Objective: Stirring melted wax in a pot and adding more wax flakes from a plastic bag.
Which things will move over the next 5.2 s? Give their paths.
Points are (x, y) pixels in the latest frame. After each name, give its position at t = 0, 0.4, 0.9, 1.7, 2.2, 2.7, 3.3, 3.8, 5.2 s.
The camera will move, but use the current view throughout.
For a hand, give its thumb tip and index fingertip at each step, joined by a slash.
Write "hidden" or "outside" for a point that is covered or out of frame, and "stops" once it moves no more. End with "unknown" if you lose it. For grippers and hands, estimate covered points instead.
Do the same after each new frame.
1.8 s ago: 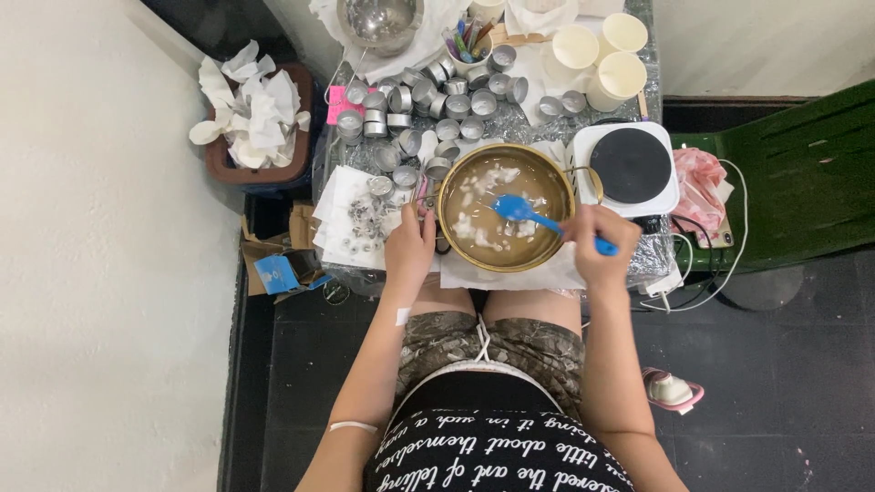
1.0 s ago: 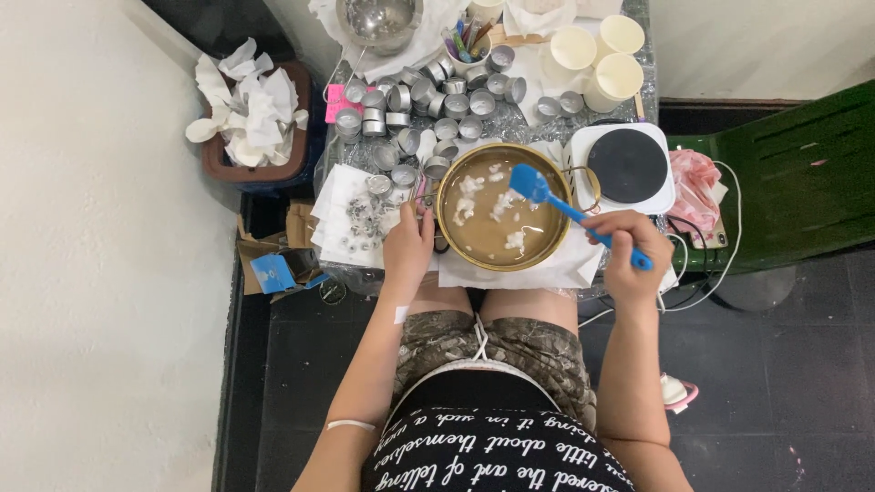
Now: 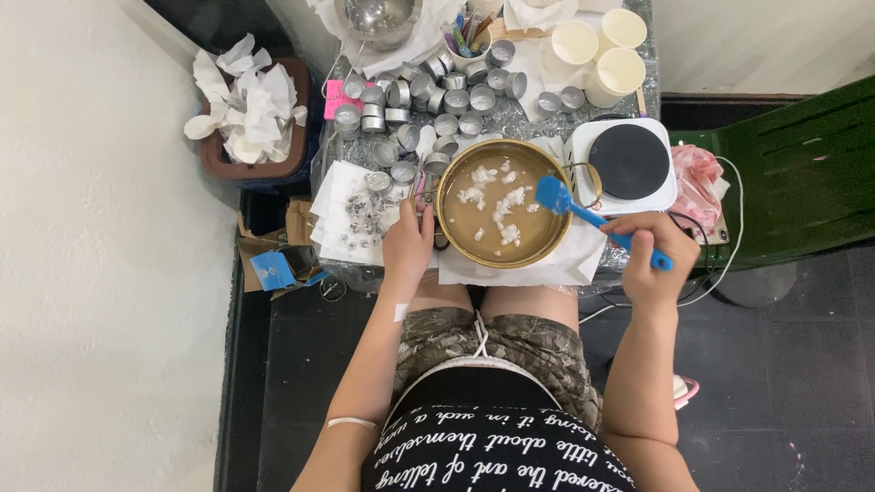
blue silicone spatula: (599, 221) (559, 245) (586, 210) (556, 225) (537, 213) (530, 204) (521, 213) (519, 236) (551, 216)
right hand: (641, 226)/(622, 232) (631, 211)/(602, 237) (632, 206)/(615, 220) (580, 217)/(573, 228) (553, 214)/(555, 221) (539, 216)/(549, 217) (537, 220)/(545, 224) (538, 233)/(540, 238) (572, 216)/(566, 223)

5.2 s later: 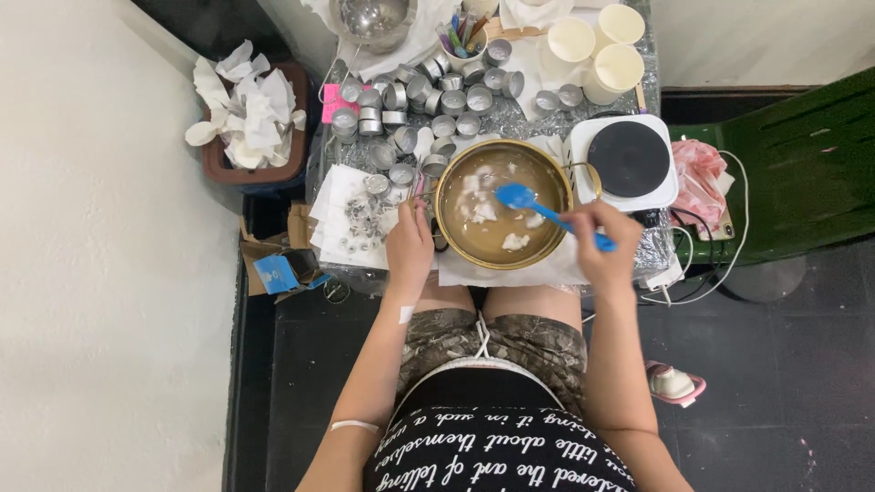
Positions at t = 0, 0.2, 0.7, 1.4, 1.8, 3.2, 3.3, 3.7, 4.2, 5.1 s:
blue silicone spatula: (552, 216) (564, 249) (572, 225) (572, 243) (549, 209) (551, 247) (525, 243) (571, 241) (562, 217) (535, 250)
right hand: (573, 215)/(568, 222) (607, 232)/(590, 250) (601, 210)/(593, 226) (612, 218)/(599, 240) (571, 207)/(566, 214) (582, 226)/(571, 242) (549, 230)/(546, 238) (598, 217)/(587, 235) (584, 204)/(577, 215) (564, 228)/(556, 245)

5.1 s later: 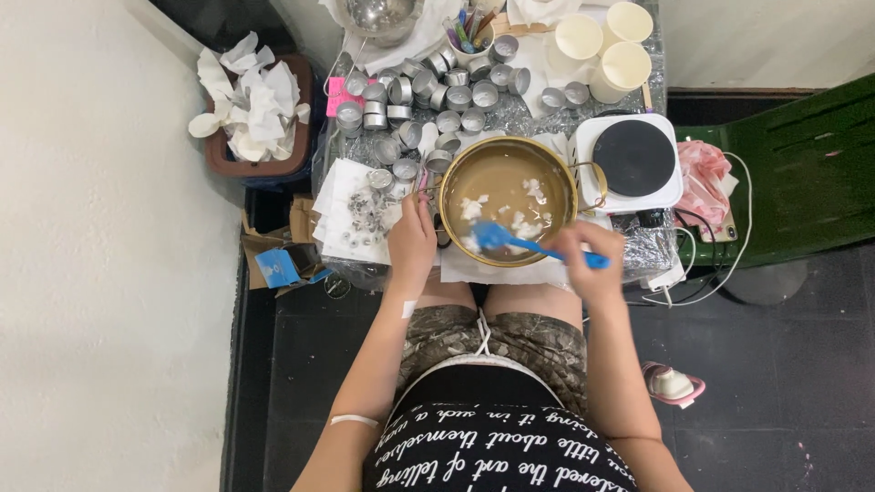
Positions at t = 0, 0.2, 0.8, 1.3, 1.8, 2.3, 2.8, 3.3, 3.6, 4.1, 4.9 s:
blue silicone spatula: (537, 249) (529, 205) (538, 222) (549, 208) (590, 231) (557, 208) (590, 244) (562, 201) (581, 238) (560, 204) (553, 196)
right hand: (567, 227)/(559, 243) (546, 205)/(548, 211) (583, 214)/(569, 232) (585, 218)/(582, 226) (629, 219)/(611, 237) (615, 201)/(595, 219) (635, 229)/(619, 248) (603, 203)/(594, 211) (618, 226)/(608, 240) (599, 207)/(590, 215) (579, 194)/(585, 198)

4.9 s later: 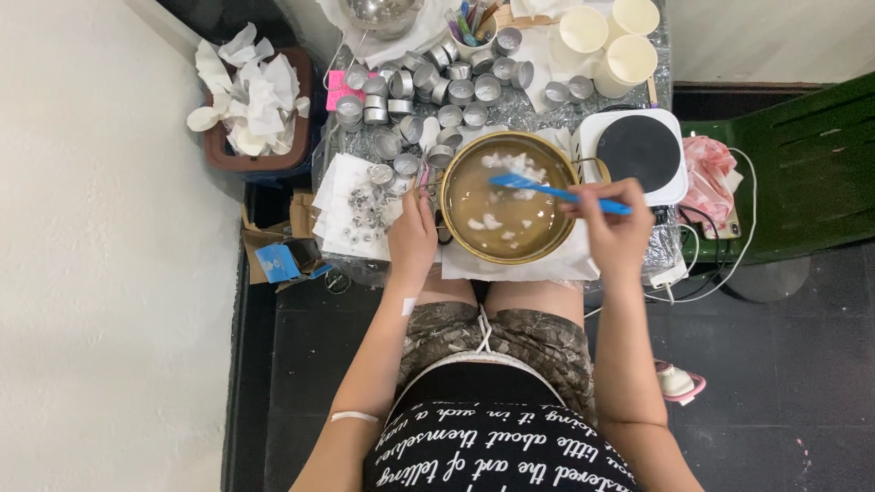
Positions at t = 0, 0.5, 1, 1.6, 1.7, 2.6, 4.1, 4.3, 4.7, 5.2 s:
blue silicone spatula: (558, 193) (540, 234) (557, 249) (531, 245) (523, 224) (561, 230) (551, 216) (556, 218) (566, 205) (570, 208)
right hand: (584, 191)/(590, 195) (582, 223)/(576, 233) (588, 237)/(579, 249) (567, 234)/(555, 241) (553, 227)/(544, 228) (604, 222)/(577, 234) (614, 194)/(587, 214) (613, 191)/(587, 213) (621, 190)/(588, 211) (622, 185)/(590, 209)

